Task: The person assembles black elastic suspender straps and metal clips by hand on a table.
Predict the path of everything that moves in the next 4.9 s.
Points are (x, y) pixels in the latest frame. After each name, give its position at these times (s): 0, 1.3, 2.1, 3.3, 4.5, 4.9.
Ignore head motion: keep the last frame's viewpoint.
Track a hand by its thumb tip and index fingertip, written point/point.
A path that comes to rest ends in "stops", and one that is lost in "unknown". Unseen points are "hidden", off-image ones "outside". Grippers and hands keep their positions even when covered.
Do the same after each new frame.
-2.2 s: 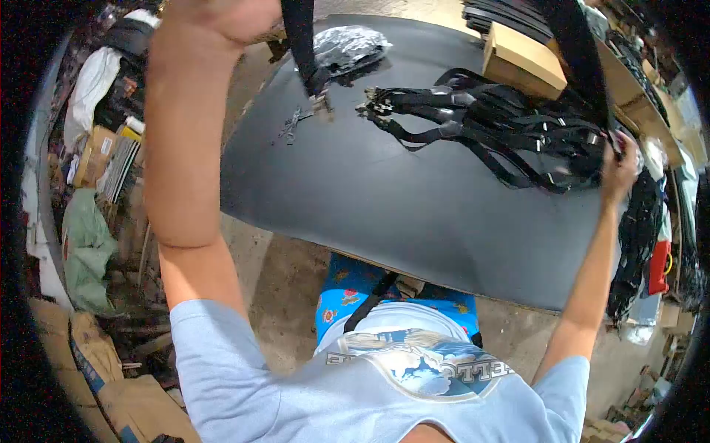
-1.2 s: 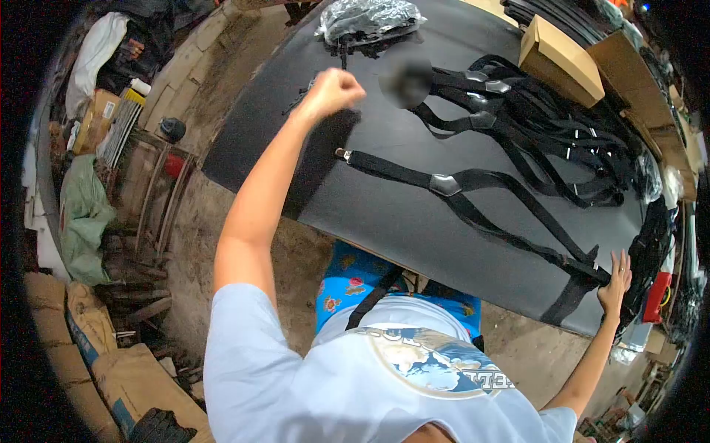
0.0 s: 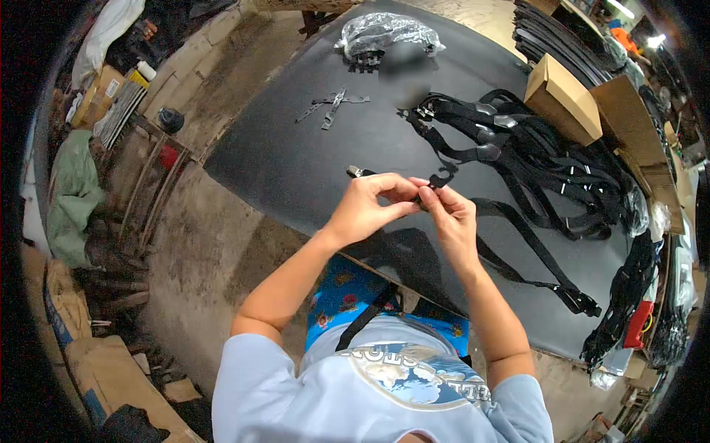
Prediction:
black Y-shaped suspenders: (483, 207) (497, 209) (526, 217) (499, 208) (492, 227) (483, 227)
black plastic hanger tag: (434, 184) (474, 210) (469, 199) (475, 197) (499, 216) (495, 220)
left hand: (413, 204)/(414, 190) (446, 165)/(444, 144) (446, 190)/(458, 175) (458, 200)/(459, 198) (476, 238)/(479, 209) (472, 229)/(466, 214)
right hand: (426, 192)/(416, 185) (471, 215)/(456, 229) (474, 225)/(484, 204) (460, 231)/(462, 223) (503, 200)/(494, 207) (495, 215)/(488, 215)

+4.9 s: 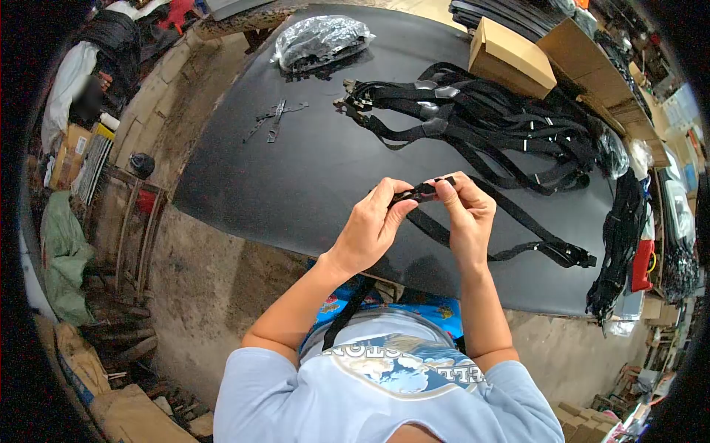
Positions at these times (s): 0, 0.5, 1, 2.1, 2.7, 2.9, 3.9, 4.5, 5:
black Y-shaped suspenders: (430, 199) (429, 207) (422, 205) (407, 185) stops
black Y-shaped suspenders: (445, 92) (445, 92) (445, 92) (445, 92) (445, 92) (449, 90) (478, 98) (523, 118) (530, 138)
black plastic hanger tag: (430, 188) (430, 197) (421, 195) (285, 160) stops
black plastic hanger tag: (275, 122) (275, 122) (275, 122) (286, 109) (436, 168) (466, 170) (478, 170) (515, 170) (542, 182)
left hand: (414, 204)/(406, 191) (416, 209)/(414, 199) (405, 205)/(408, 195) (286, 122)/(273, 123) (388, 129)/(390, 104) (384, 103)/(384, 90) (400, 86)/(393, 73) (497, 115)/(495, 88) (522, 172)/(548, 151)
right hand: (436, 184)/(429, 186) (437, 192)/(432, 195) (419, 191)/(423, 195) (438, 239)/(437, 223) (440, 176)/(422, 185) (468, 179)/(446, 185) (478, 180)/(461, 169) (519, 189)/(511, 204) (549, 191)/(535, 203)

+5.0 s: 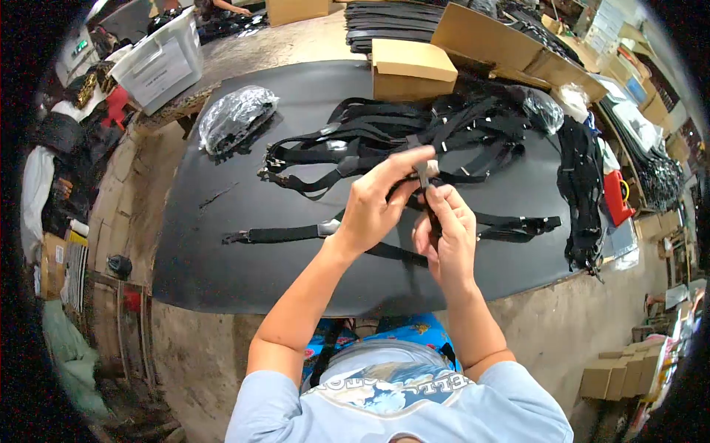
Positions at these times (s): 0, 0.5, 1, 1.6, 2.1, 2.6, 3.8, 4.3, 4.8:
black Y-shaped suspenders: (413, 144) (402, 157) (405, 157) (407, 172) (403, 178) (396, 184) (395, 197) stops
black plastic hanger tag: (425, 183) (419, 191) (421, 198) (408, 200) (409, 204) (417, 220) (425, 224) (419, 236) (419, 241)
left hand: (411, 180)/(424, 150) (408, 190)/(417, 174) (408, 208)/(418, 191) (404, 194)/(413, 197) (400, 201)/(414, 201) (415, 230)/(414, 210) (409, 240)/(407, 230) (404, 249)/(399, 245) (407, 248)/(406, 241)
right hand: (439, 187)/(430, 204) (427, 217)/(434, 204) (429, 208)/(434, 196) (413, 231)/(409, 223) (420, 227)/(423, 217) (425, 225)/(425, 214) (430, 215)/(421, 218) (427, 223)/(415, 228) (417, 242)/(417, 232)

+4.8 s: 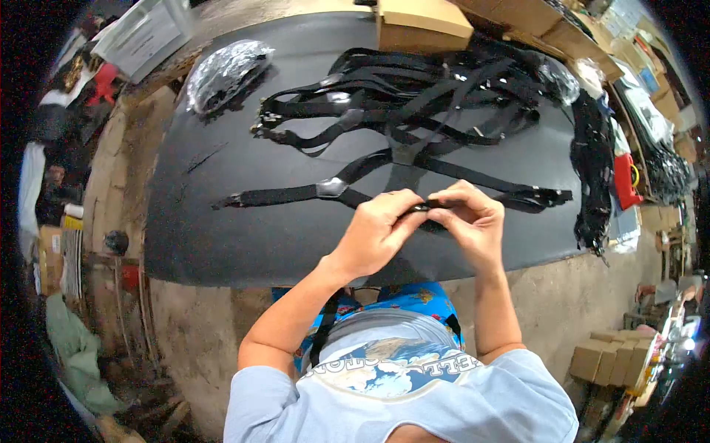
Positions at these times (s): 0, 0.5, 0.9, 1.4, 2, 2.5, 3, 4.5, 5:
black Y-shaped suspenders: (405, 155) (409, 154) (396, 146) (358, 128) stops
black Y-shaped suspenders: hidden hidden hidden (329, 81) (329, 81) (329, 81) (329, 82) (396, 76) (399, 82)
black plastic hanger tag: (432, 205) (422, 204) (377, 200) (256, 177) stops
black plastic hanger tag: (207, 157) (207, 157) (207, 157) (207, 157) (299, 155) (389, 157) (397, 162) (391, 131) (390, 124)
left hand: (421, 215)/(420, 206) (410, 223)/(405, 210) (372, 211)/(368, 197) (200, 173)/(193, 169) (285, 157)/(283, 150) (284, 119)/(287, 97) (271, 109)/(262, 98) (362, 78)/(356, 64) (373, 95)/(371, 70)
right hand: (433, 208)/(433, 196) (422, 208)/(421, 201) (377, 207)/(371, 181) (385, 201)/(376, 159) (340, 167)/(333, 153) (388, 171)/(379, 174) (394, 174)/(387, 177) (404, 143)/(395, 162) (402, 131)/(397, 155)

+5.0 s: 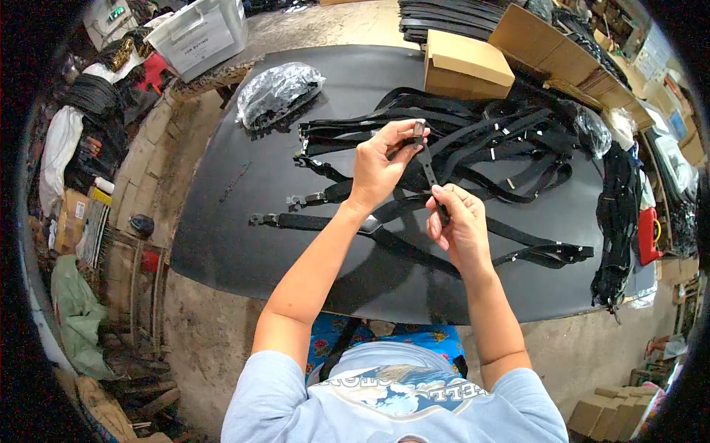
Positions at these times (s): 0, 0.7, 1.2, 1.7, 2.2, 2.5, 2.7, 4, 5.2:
black Y-shaped suspenders: (442, 133) (449, 142) (446, 145) (443, 149) (447, 150) (441, 152) (439, 153) (446, 172) (385, 176)
black plastic hanger tag: (429, 175) (429, 163) (427, 158) (418, 153) (438, 164) (442, 173) (447, 175) (448, 200) (304, 211)
left hand: (416, 145)/(417, 120) (420, 163)/(434, 147) (423, 172)/(432, 160) (418, 159)/(414, 145) (429, 169)/(440, 179) (435, 191)/(438, 174) (435, 194)/(436, 179) (436, 217)/(435, 203) (304, 205)/(309, 208)
right hand: (439, 185)/(432, 206) (433, 193)/(440, 174) (441, 177)/(442, 165) (433, 190)/(429, 179) (444, 192)/(440, 179) (460, 174)/(454, 167) (464, 164)/(459, 161) (445, 208)/(447, 194) (391, 179)/(383, 170)

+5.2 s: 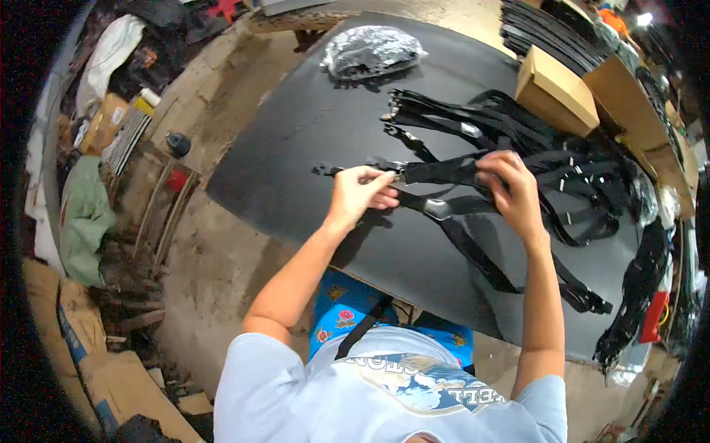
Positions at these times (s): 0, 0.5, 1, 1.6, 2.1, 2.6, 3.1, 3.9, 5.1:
black Y-shaped suspenders: (466, 169) (474, 175) (472, 178) (480, 175) stops
black Y-shaped suspenders: (474, 114) (461, 117) (472, 114) (469, 117) (457, 120) (450, 122) (453, 124) (468, 129) (466, 130)
gray-handled scissors: hidden hidden hidden hidden hidden hidden (624, 352) (550, 225) (488, 181)
left hand: (390, 171)/(390, 175) (391, 191)/(392, 183) (390, 192)/(391, 184) (447, 123)/(447, 115) (482, 126)/(479, 122) (473, 127)/(467, 127) (476, 131)/(474, 127) (482, 121)/(478, 126) (484, 119)/(478, 123)
right hand: (486, 176)/(483, 165) (459, 129)/(457, 129) (471, 107)/(473, 107) (481, 119)/(482, 118) (490, 122)/(490, 121) (644, 330)/(645, 330) (623, 355)/(623, 361) (559, 242)/(534, 227) (510, 193)/(477, 174)

